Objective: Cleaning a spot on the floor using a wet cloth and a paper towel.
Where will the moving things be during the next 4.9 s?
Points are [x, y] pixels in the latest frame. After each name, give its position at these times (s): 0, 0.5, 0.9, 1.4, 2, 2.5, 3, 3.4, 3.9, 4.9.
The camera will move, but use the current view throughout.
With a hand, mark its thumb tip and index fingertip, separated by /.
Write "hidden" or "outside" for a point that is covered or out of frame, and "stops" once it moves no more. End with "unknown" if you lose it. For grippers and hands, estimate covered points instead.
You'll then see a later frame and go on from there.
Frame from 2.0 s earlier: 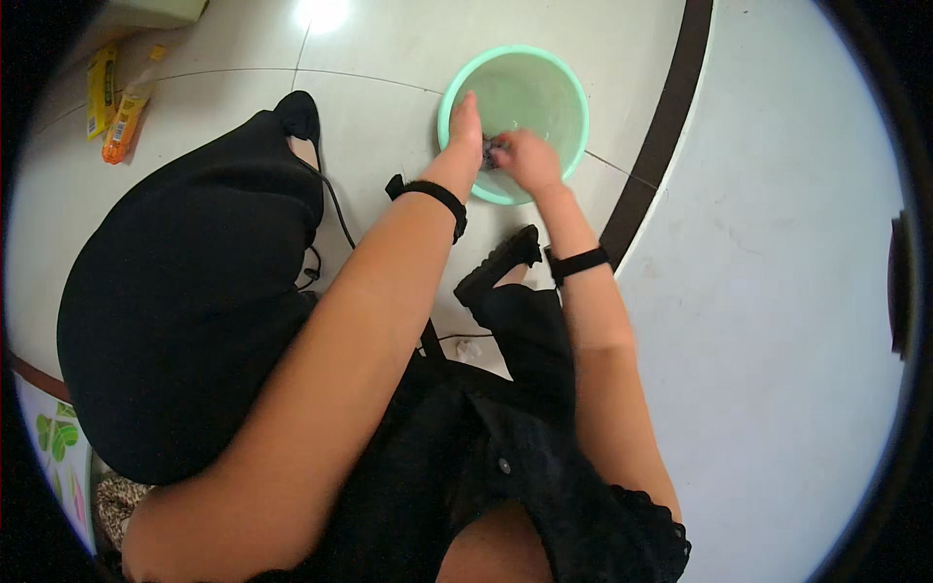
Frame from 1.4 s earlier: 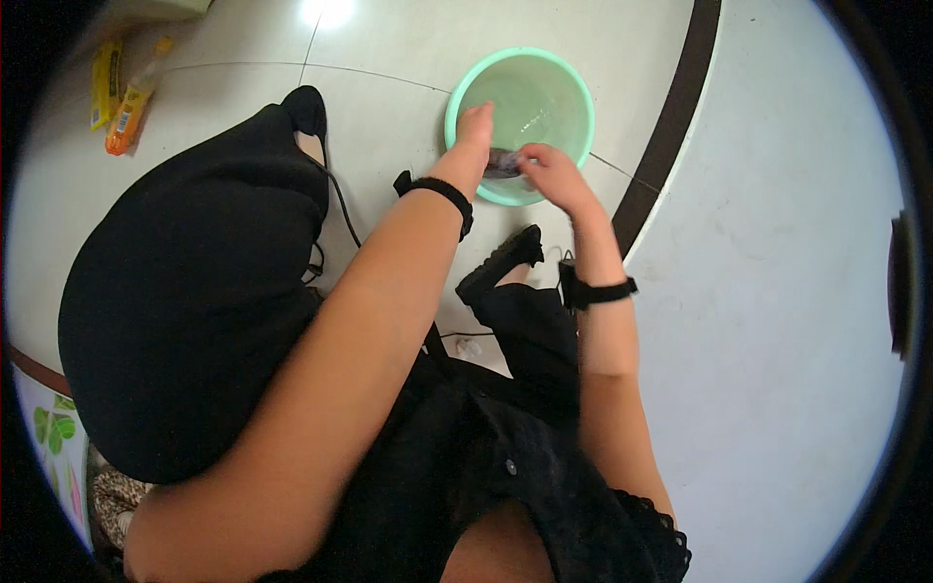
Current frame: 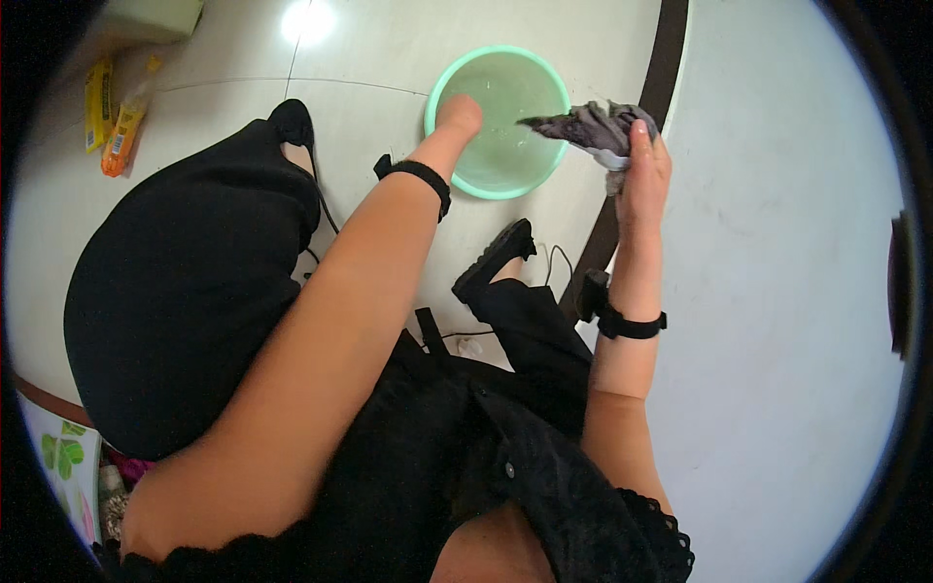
gray wet cloth: [590, 127] [472, 140] [510, 149] [574, 125] [511, 132] [499, 123] [495, 132] [502, 109] [503, 98] [504, 75]
white paper towel: [611, 165] [568, 174] [540, 181] [591, 169] [521, 157] [528, 153] [538, 136] hidden hidden [553, 118]
left hand: [472, 108]/[469, 113] [457, 73]/[460, 81] [494, 82]/[480, 89] [492, 96]/[494, 85] [534, 101]/[543, 101] [510, 97]/[508, 96] [494, 111]/[500, 98] [502, 101]/[505, 108] [499, 90]/[498, 114] [498, 85]/[514, 47]
right hand: [633, 118]/[613, 121] [485, 148]/[483, 146] [531, 136]/[521, 133] [616, 134]/[603, 128] [531, 116]/[527, 113] [537, 131]/[535, 120] [532, 121]/[534, 113] [531, 105]/[520, 122] [518, 101]/[504, 119] [554, 103]/[553, 100]

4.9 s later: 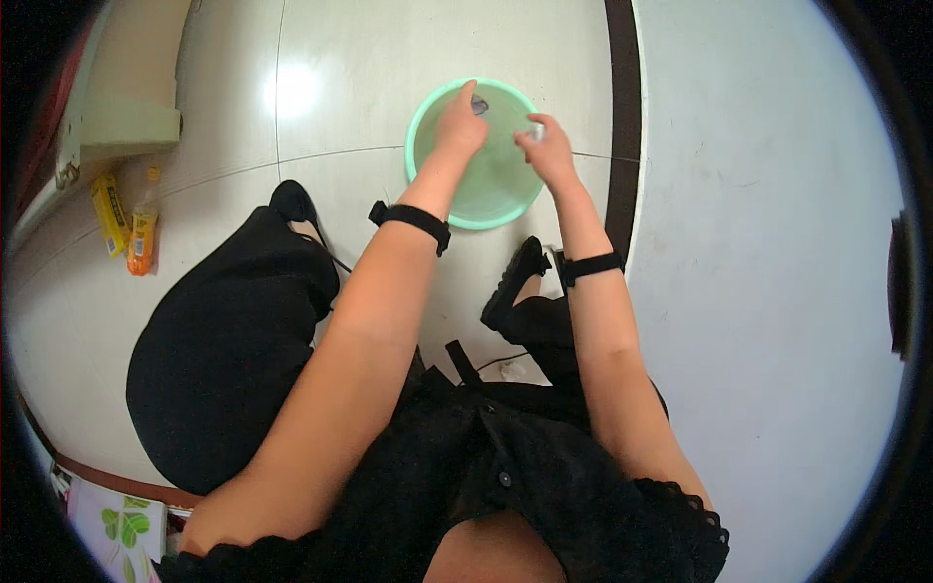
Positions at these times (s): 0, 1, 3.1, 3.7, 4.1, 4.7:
green plastic basin: [477, 153] [477, 153] [477, 153] [477, 153] [477, 153] [507, 139]
gray wet cloth: [478, 105] [495, 81] outside [182, 136] [354, 119] [325, 136]
white paper towel: [535, 133] [587, 393] hidden [605, 361] [527, 221] [499, 198]
left hand: [475, 116]/[479, 75] [490, 88]/[525, 78] outside [210, 97]/[222, 87] [391, 96]/[377, 99] [351, 108]/[349, 108]
right hand: [531, 118]/[531, 115] [598, 385]/[588, 370] [432, 500]/[432, 494] [614, 356]/[606, 350] [530, 186]/[521, 192] [500, 171]/[499, 172]

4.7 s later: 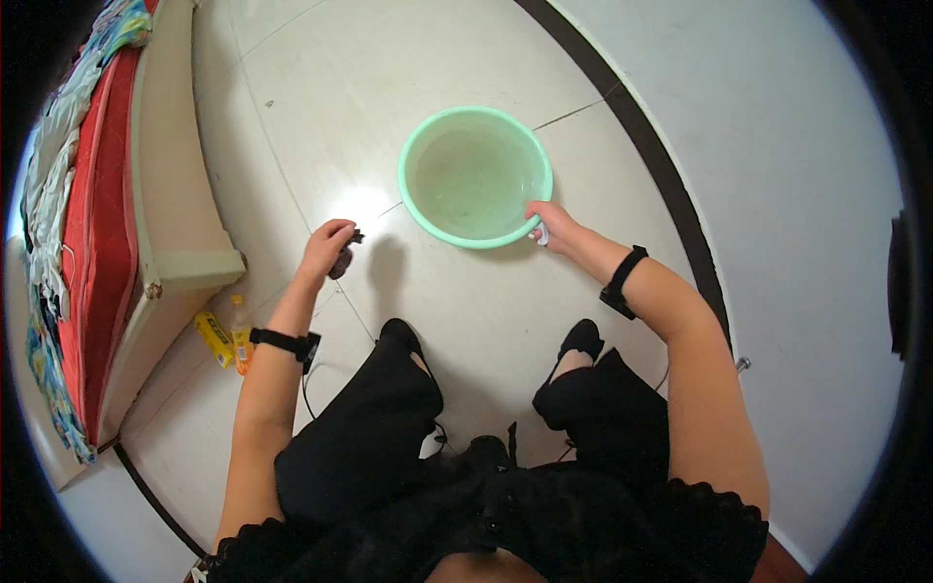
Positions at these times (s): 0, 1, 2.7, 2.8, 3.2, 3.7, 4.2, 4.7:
green plastic basin: [475, 176] [702, 444] [616, 525] [616, 525] hidden hidden hidden hidden
gray wet cloth: [344, 255] [246, 250] [229, 275] [255, 272] [255, 240] [257, 257] [331, 190] [222, 210]
white paper towel: [539, 233] [639, 455] [686, 358] [662, 338] [464, 197] [327, 151] [335, 146] [336, 152]
left hand: [351, 223]/[355, 223] [258, 231]/[277, 233] [227, 279]/[232, 269] [239, 261]/[243, 254] [239, 237]/[241, 235] [242, 255]/[240, 257] [329, 206]/[331, 195] [225, 206]/[224, 208]
right hand: [524, 206]/[525, 207] [661, 445]/[659, 444] [672, 363]/[673, 349] [662, 325]/[661, 312] [473, 198]/[480, 191] [329, 156]/[331, 147] [339, 152]/[344, 149] [341, 157]/[343, 155]

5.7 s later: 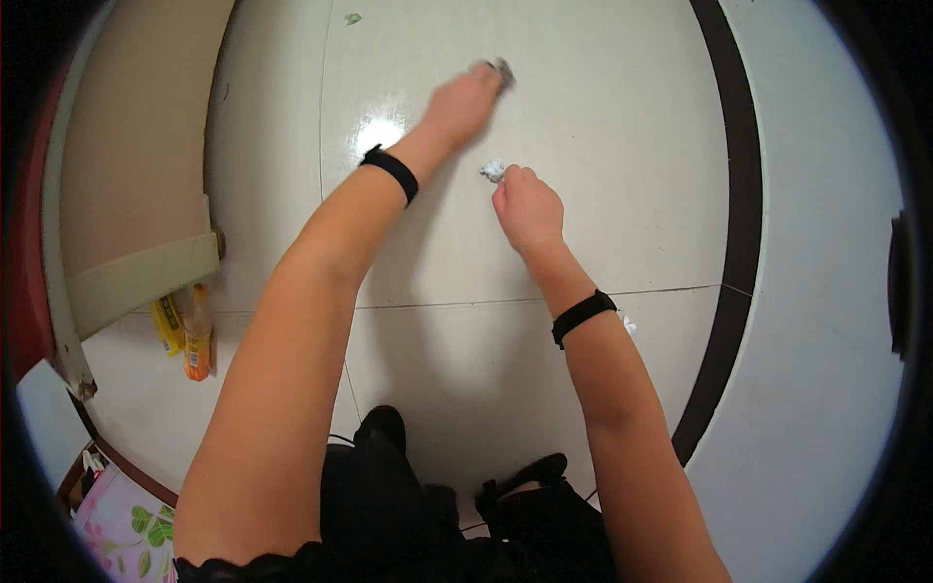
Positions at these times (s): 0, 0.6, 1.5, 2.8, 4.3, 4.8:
gray wet cloth: [499, 74] [449, 221] [505, 244] [463, 210] [452, 204] [461, 206]
white paper towel: [494, 172] [634, 152] [640, 209] [533, 334] [558, 356] [539, 359]
left hand: [489, 94]/[497, 81] [403, 225]/[426, 214] [486, 263]/[504, 251] [457, 222]/[461, 210] [448, 218]/[449, 202] [454, 222]/[458, 205]
right hand: [503, 190]/[512, 188] [645, 160]/[653, 161] [644, 222]/[651, 222] [554, 332]/[558, 328] [576, 363]/[574, 362] [675, 250]/[675, 248]

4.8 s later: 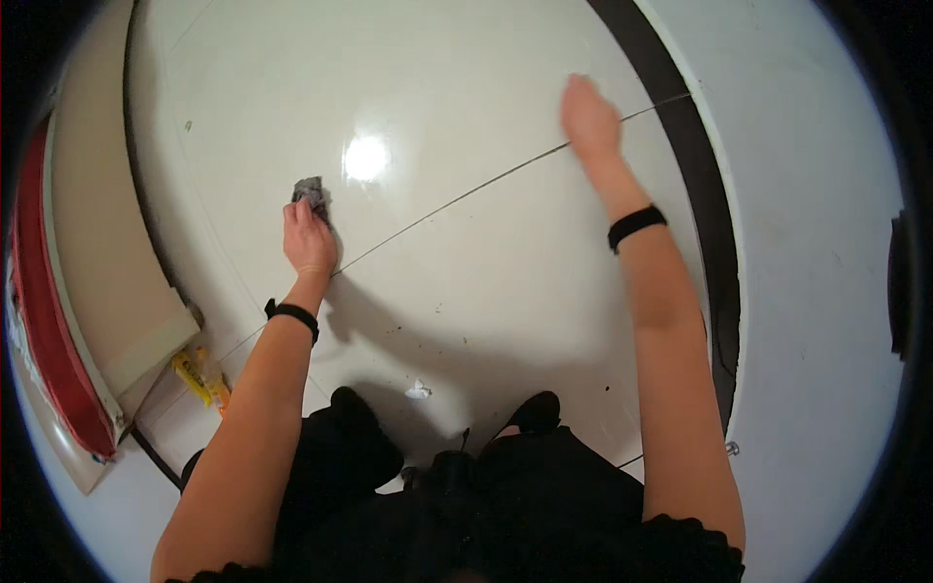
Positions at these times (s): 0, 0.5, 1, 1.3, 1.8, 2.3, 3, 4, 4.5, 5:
gray wet cloth: [309, 197] [310, 197] [315, 197] [310, 193] [299, 200] [301, 192] [297, 191] [336, 164] [341, 255] [177, 368]
white paper towel: [456, 291] [433, 303] [411, 314] [643, 123] [631, 189] [487, 363] [516, 356] [630, 223] [641, 363] outside
left hand: [312, 212]/[307, 198] [313, 212]/[310, 198] [315, 209]/[311, 195] [314, 209]/[309, 194] [303, 212]/[298, 197] [301, 208]/[297, 195] [300, 204]/[293, 190] [339, 179]/[336, 163] [315, 256]/[324, 235] [164, 359]/[159, 343]
right hand: [564, 91]/[568, 91] [461, 172]/[467, 170] [434, 301]/[442, 297] [632, 138]/[635, 142] [638, 215]/[639, 216] [509, 353]/[514, 349] [548, 347]/[549, 345] [613, 239]/[616, 226] [646, 358]/[641, 338] outside

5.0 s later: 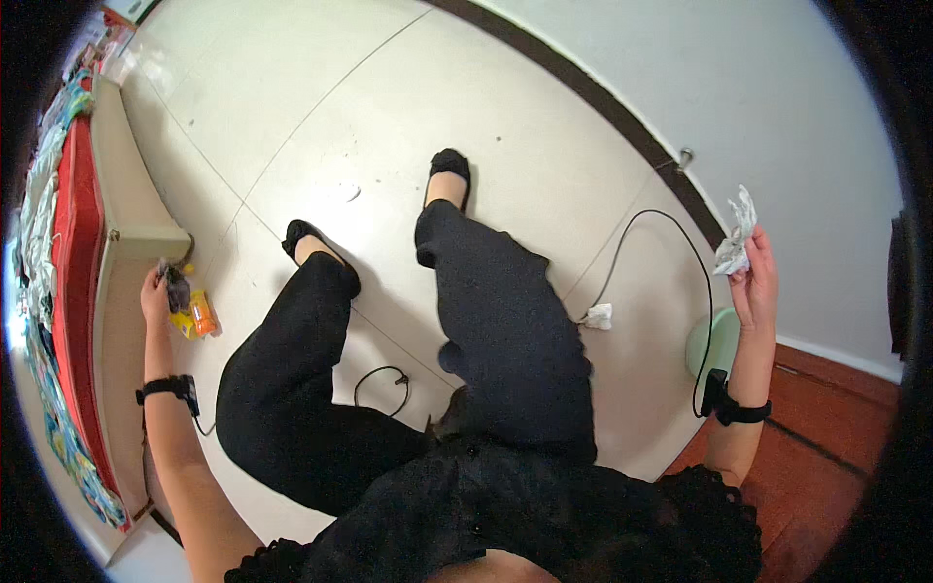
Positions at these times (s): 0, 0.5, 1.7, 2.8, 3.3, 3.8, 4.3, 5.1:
gray wet cloth: [175, 287] [164, 305] [270, 271] [259, 282] [263, 295] [259, 309] [232, 281] [258, 183]
white paper towel: [736, 236] [721, 201] [435, 148] [458, 125] [332, 202] [363, 180] [395, 159] [423, 155]
left hand: [165, 271]/[163, 261] [152, 291]/[152, 280] [260, 271]/[263, 264] [248, 281]/[249, 276] [251, 295]/[249, 294] [241, 312]/[238, 308] [217, 276]/[209, 275] [254, 193]/[248, 178]
right hand: [749, 232]/[744, 220] [740, 195]/[733, 188] [461, 137]/[464, 143] [463, 117]/[454, 108] [345, 190]/[347, 186] [364, 95]/[370, 93] [400, 163]/[402, 162] [423, 151]/[424, 149]

